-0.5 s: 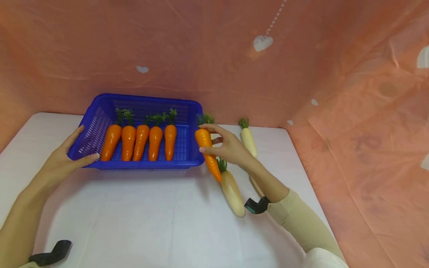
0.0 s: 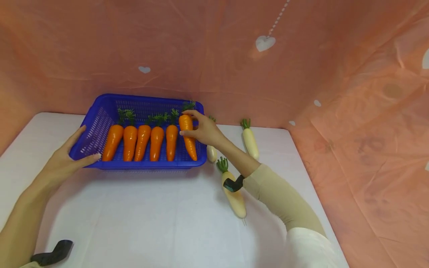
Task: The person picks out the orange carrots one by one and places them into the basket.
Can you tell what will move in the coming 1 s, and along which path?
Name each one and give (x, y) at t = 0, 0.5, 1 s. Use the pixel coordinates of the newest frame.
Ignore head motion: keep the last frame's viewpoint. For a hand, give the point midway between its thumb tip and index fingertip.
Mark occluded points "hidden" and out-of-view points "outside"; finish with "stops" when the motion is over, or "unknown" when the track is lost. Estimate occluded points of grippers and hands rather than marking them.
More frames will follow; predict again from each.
orange carrot with green top: (188, 136) (178, 135) (180, 139)

